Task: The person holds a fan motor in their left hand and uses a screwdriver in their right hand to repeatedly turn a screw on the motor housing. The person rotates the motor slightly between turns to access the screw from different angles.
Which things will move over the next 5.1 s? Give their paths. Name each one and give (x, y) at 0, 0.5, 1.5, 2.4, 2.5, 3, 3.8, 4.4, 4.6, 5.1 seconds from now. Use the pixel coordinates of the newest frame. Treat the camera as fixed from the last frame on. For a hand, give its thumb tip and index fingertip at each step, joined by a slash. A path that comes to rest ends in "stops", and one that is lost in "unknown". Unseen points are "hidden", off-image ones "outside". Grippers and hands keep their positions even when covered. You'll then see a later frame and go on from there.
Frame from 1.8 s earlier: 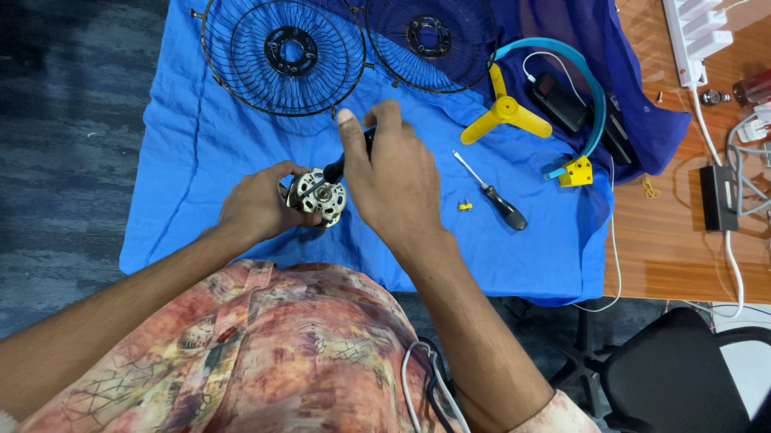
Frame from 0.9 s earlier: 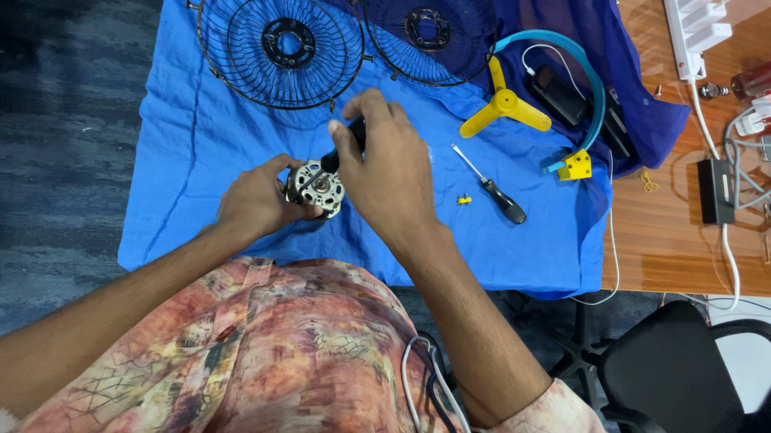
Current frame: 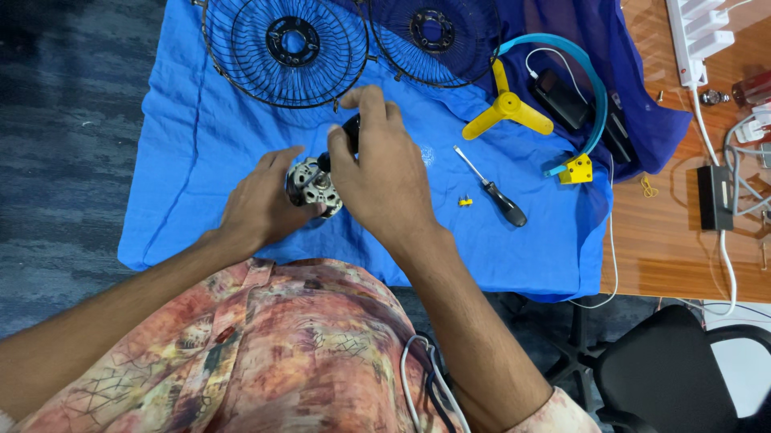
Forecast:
large black-handled screwdriver: (330, 158) (324, 158) (342, 151) (341, 159) (341, 157) (337, 156) (337, 160) (345, 162) (342, 159) (347, 165)
left hand: (324, 208)/(301, 144) (305, 206)/(292, 144) (322, 218)/(309, 159) (325, 226)/(311, 167) (327, 220)/(306, 162) (323, 220)/(305, 168) (318, 228)/(297, 178) (322, 226)/(296, 176) stops
right hand: (335, 131)/(350, 105) (334, 145)/(343, 132) (346, 137)/(361, 115) (355, 113)/(368, 102) (354, 116)/(375, 117) (352, 117)/(371, 100) (355, 126)/(367, 110) (364, 117)/(381, 114) (350, 122)/(376, 122) (364, 127)/(386, 124)

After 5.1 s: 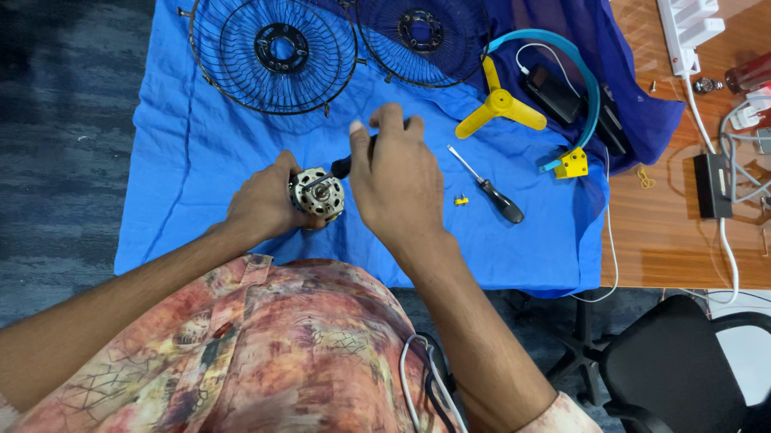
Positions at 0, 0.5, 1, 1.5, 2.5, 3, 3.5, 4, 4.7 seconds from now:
large black-handled screwdriver: (343, 166) (333, 164) (339, 166) (332, 161) (338, 164) (334, 162) (338, 168) (327, 167) (332, 165)
right hand: (359, 128)/(381, 124) (340, 125)/(364, 106) (354, 130)/(384, 119) (347, 125)/(358, 108) (352, 131)/(377, 114) (346, 130)/(355, 119) (349, 128)/(365, 133) (342, 143)/(363, 110) (341, 138)/(365, 121)

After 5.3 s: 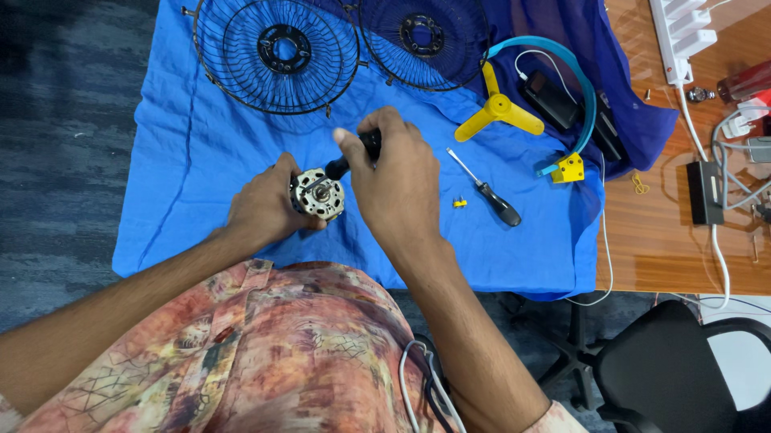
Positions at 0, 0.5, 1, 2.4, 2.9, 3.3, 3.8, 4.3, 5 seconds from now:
right hand: (344, 138)/(368, 136) (347, 134)/(377, 121) (347, 140)/(349, 120) (348, 131)/(378, 111) (351, 138)/(358, 117) (343, 136)/(362, 116) (355, 124)/(377, 127) (357, 136)/(370, 116) (356, 140)/(365, 124)

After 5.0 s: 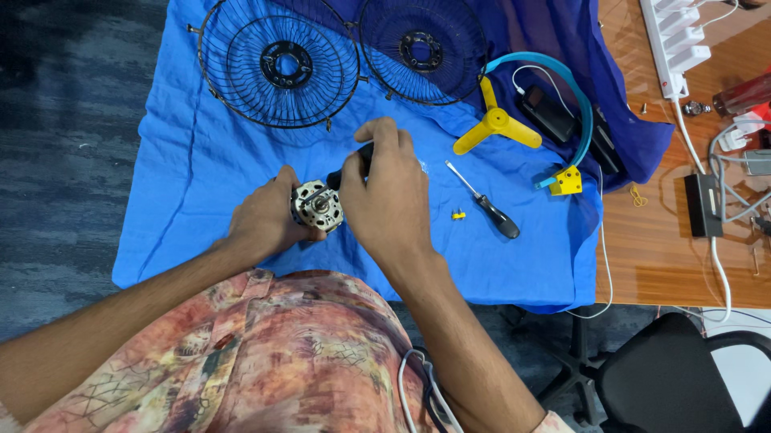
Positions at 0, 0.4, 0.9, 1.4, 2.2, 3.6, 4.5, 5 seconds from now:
left hand: (322, 240)/(293, 193) (323, 239)/(293, 193) (324, 240)/(295, 193) (325, 239)/(295, 193) (325, 240)/(296, 193) (326, 239)/(294, 194) (322, 234)/(310, 187) (324, 235)/(318, 185)
right hand: (355, 152)/(364, 136) (353, 152)/(358, 139) (347, 144)/(356, 146) (348, 155)/(371, 165) (345, 166)/(368, 159) (349, 157)/(364, 132) (356, 147)/(374, 138) (359, 151)/(375, 137)

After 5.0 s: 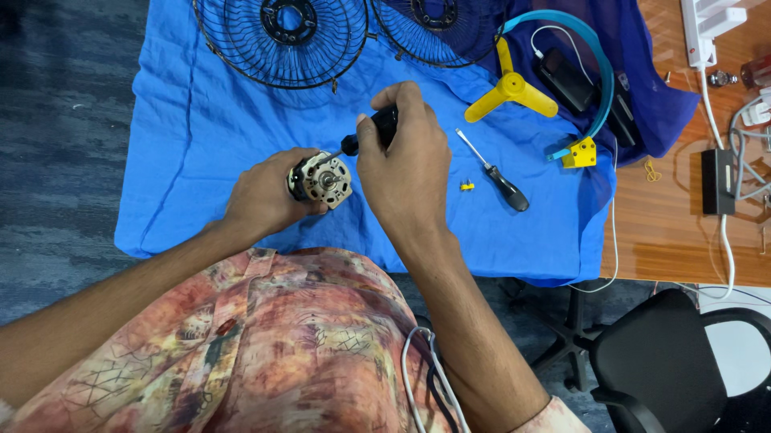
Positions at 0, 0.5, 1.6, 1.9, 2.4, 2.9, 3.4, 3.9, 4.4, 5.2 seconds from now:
round metal fan motor: (322, 180) (320, 177) (321, 181) (320, 177) (321, 176) (322, 172) (318, 171) (318, 173) (318, 170) (315, 164)
large black-handled screwdriver: (352, 144) (356, 146) (352, 135) (345, 142) (343, 138) (343, 130) (333, 128) (344, 125) (334, 128) (332, 125)
left hand: (324, 210)/(318, 156) (325, 209)/(314, 153) (324, 213)/(311, 158) (326, 211)/(310, 156) (327, 205)/(312, 154) (327, 201)/(308, 139) (323, 199)/(312, 136) (323, 203)/(307, 147) (322, 200)/(310, 145) (317, 190)/(301, 139)
right hand: (365, 121)/(383, 105) (369, 120)/(393, 119) (364, 96)/(380, 81) (367, 67)/(377, 97) (348, 102)/(369, 90) (356, 78)/(368, 71) (332, 80)/(364, 93) (350, 66)/(372, 52) (338, 75)/(347, 41) (334, 86)/(355, 69)

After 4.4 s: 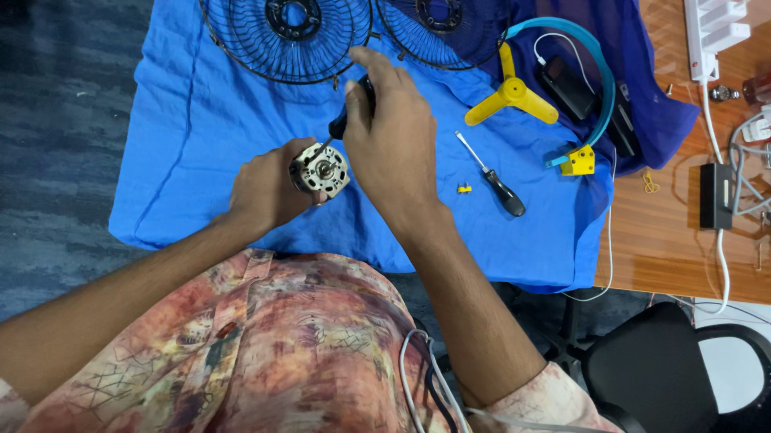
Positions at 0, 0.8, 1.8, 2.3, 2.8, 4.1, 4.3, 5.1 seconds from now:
right hand: (345, 76)/(354, 44) (340, 86)/(361, 71) (351, 87)/(377, 85) (356, 83)/(370, 62) (354, 71)/(363, 45) (358, 72)/(375, 57) (350, 74)/(374, 84) (370, 79)/(380, 53)

